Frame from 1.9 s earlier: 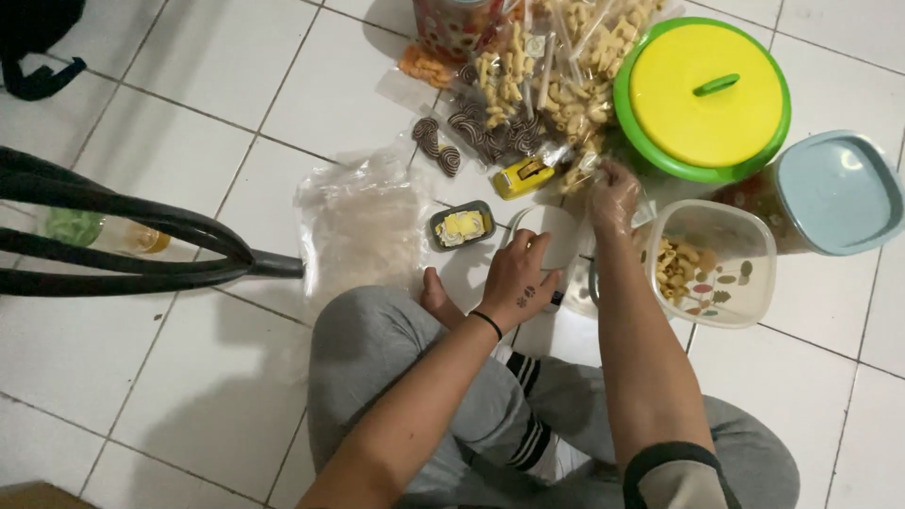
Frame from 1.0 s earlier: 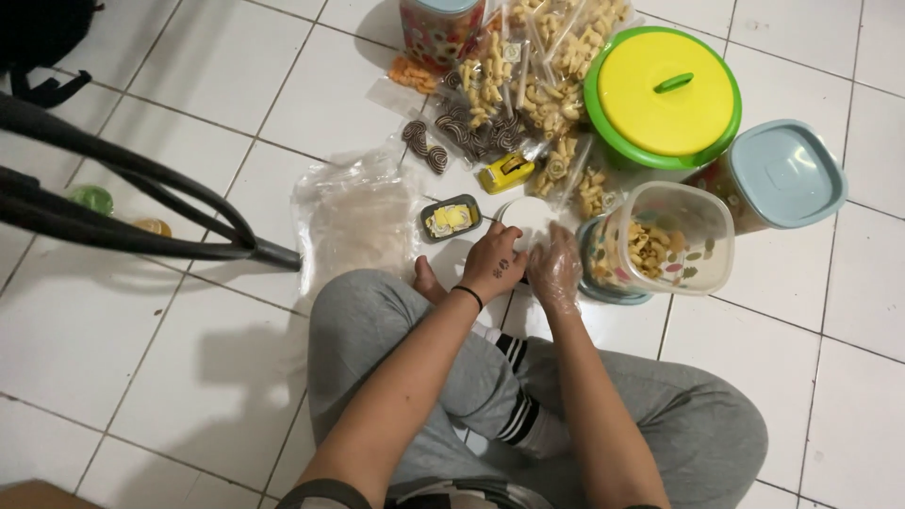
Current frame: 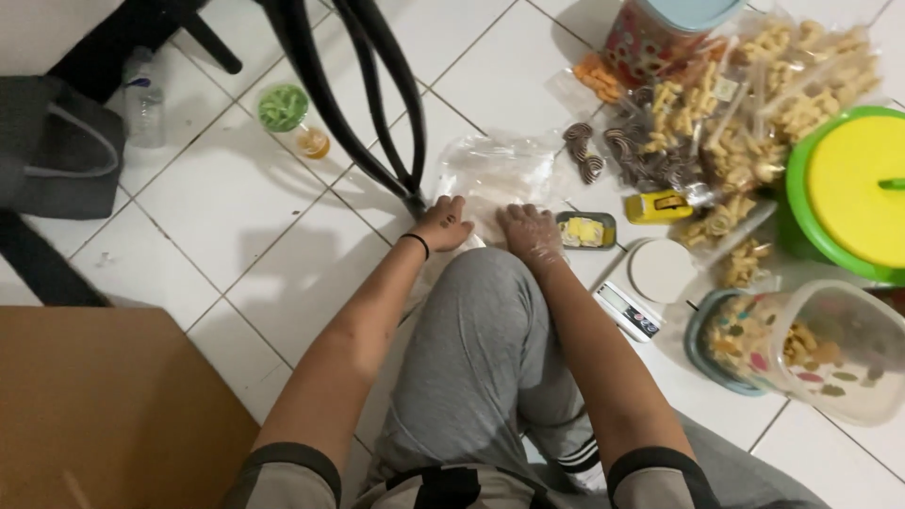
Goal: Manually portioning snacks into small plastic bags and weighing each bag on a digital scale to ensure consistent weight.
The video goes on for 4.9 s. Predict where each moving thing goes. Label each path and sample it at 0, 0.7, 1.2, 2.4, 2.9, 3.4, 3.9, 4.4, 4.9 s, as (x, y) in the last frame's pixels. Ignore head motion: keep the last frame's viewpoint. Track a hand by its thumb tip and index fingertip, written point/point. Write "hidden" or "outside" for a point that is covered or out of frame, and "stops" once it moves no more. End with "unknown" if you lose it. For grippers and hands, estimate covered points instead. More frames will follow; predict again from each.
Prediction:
clear plastic bag: hidden hidden (485, 197) (514, 217) (675, 220) (697, 302) (707, 325) (693, 334) (694, 327)
left hand: (470, 222)/(460, 203) (462, 213)/(455, 205) (447, 225)/(449, 214) (488, 219)/(493, 203) (617, 197)/(621, 201) (663, 268)/(654, 276) (724, 341)/(686, 339) (707, 317)/(673, 331) (714, 322)/(672, 339)
right hand: (506, 236)/(498, 211) (496, 226)/(499, 203) (512, 223)/(513, 201) (537, 211)/(545, 212) (703, 256)/(713, 261) (721, 361)/(734, 365) (718, 353)/(720, 361) (667, 357)/(688, 343) (661, 352)/(673, 344)

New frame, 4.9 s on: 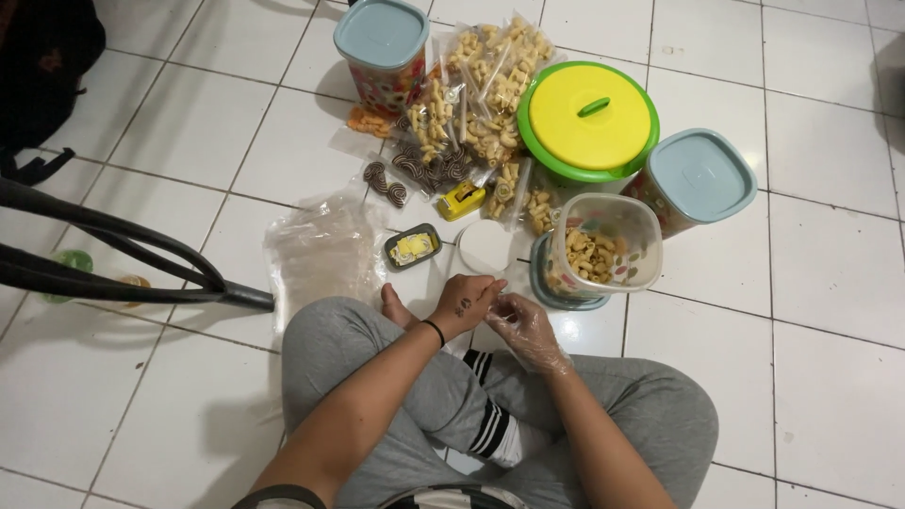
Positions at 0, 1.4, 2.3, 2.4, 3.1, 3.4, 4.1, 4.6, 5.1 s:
clear plastic bag: (492, 287) (481, 301) (488, 271) (488, 268) (488, 264) (489, 268) (507, 280) (521, 278) (507, 277)
left hand: (498, 276)/(480, 305) (485, 265)/(468, 298) (494, 287)/(480, 298) (491, 288)/(478, 298) (495, 297)/(483, 307) (500, 304)/(481, 311) (513, 321)/(492, 332) (514, 331)/(492, 335) (495, 259)/(486, 256)
right hand: (482, 319)/(492, 308) (477, 317)/(491, 292) (486, 312)/(502, 283) (501, 302)/(504, 289) (503, 309)/(503, 283) (508, 302)/(506, 291) (503, 307)/(506, 276) (523, 267)/(526, 246) (508, 279)/(517, 252)

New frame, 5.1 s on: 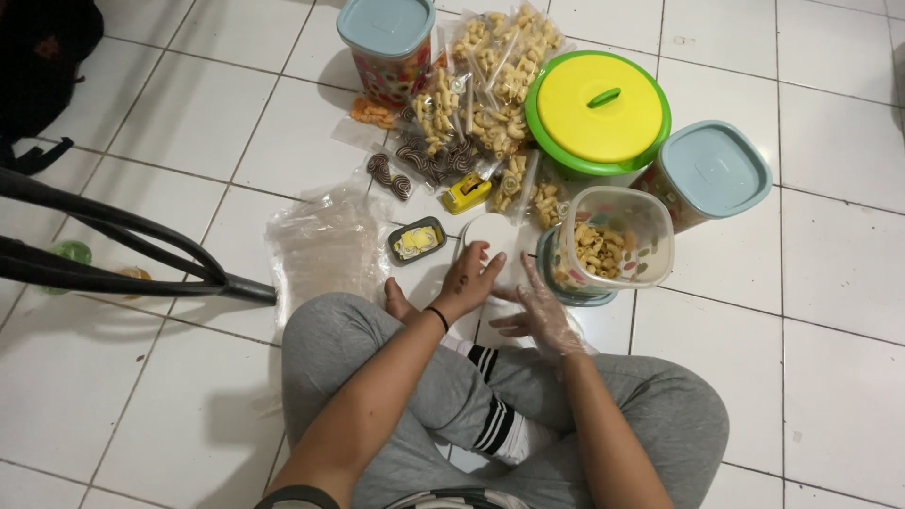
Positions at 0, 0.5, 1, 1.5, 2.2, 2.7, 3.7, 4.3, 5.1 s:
clear plastic bag: (515, 276) (516, 279) (520, 279) (517, 269) (513, 259) (510, 261) (510, 265) (509, 262) (506, 257)
handful of yellow snacks: hidden hidden hidden hidden hidden hidden hidden (617, 239) (524, 240)
left hand: (502, 257)/(493, 253) (501, 263)/(511, 270) (490, 261)/(502, 270) (490, 260)/(499, 260) (491, 261)/(499, 262) (487, 260)/(496, 263) (491, 266)/(497, 267) (493, 263)/(499, 264) (494, 243)/(502, 253)
right hand: (516, 278)/(525, 250) (510, 299)/(518, 256) (524, 313)/(515, 288) (565, 297)/(559, 258) (586, 262)/(589, 249) (580, 273)/(594, 228) (585, 277)/(590, 267) (601, 257)/(606, 244) (523, 264)/(523, 224)

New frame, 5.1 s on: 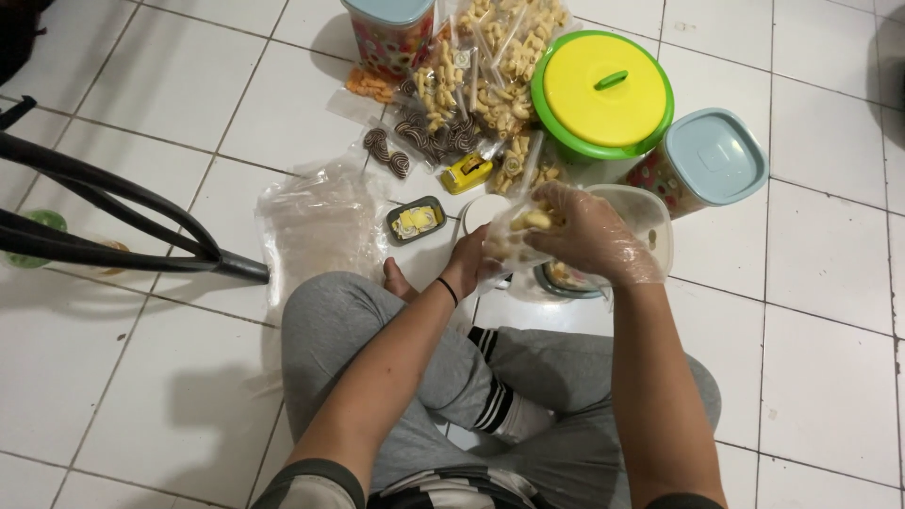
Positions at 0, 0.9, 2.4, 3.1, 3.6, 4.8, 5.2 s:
handful of yellow snacks: (534, 221) (499, 245) (496, 249) (490, 249) (491, 244) hidden hidden
handful of yellow snacks: hidden hidden hidden (593, 207) (548, 198) (504, 223) (501, 232)
right hand: (533, 245)/(534, 204) (563, 211)/(555, 182) (589, 271)/(596, 259) (575, 227)/(570, 206) (532, 227)/(533, 194) (517, 213)/(509, 194) (528, 225)/(517, 211)

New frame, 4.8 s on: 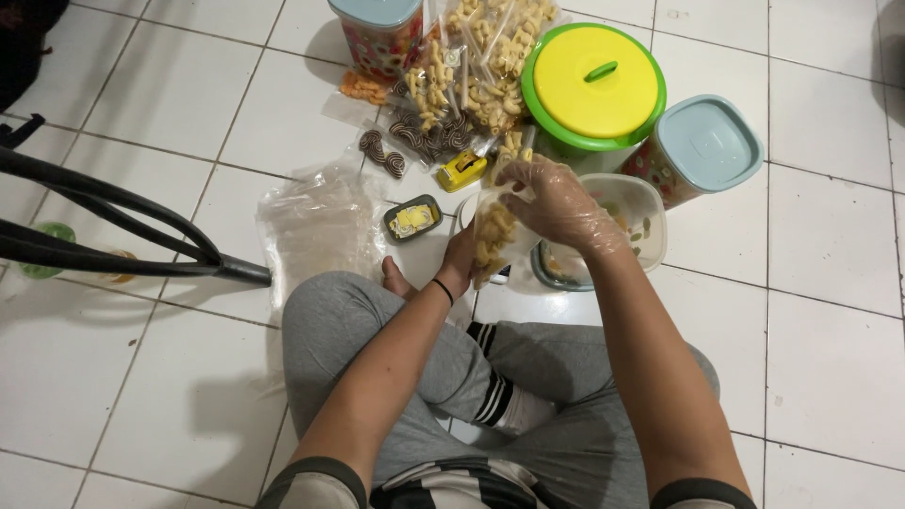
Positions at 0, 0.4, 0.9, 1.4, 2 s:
right hand: (506, 203)/(498, 185) (517, 214)/(506, 202) (516, 251)/(515, 244) (569, 221)/(572, 216) (559, 262)/(569, 223)

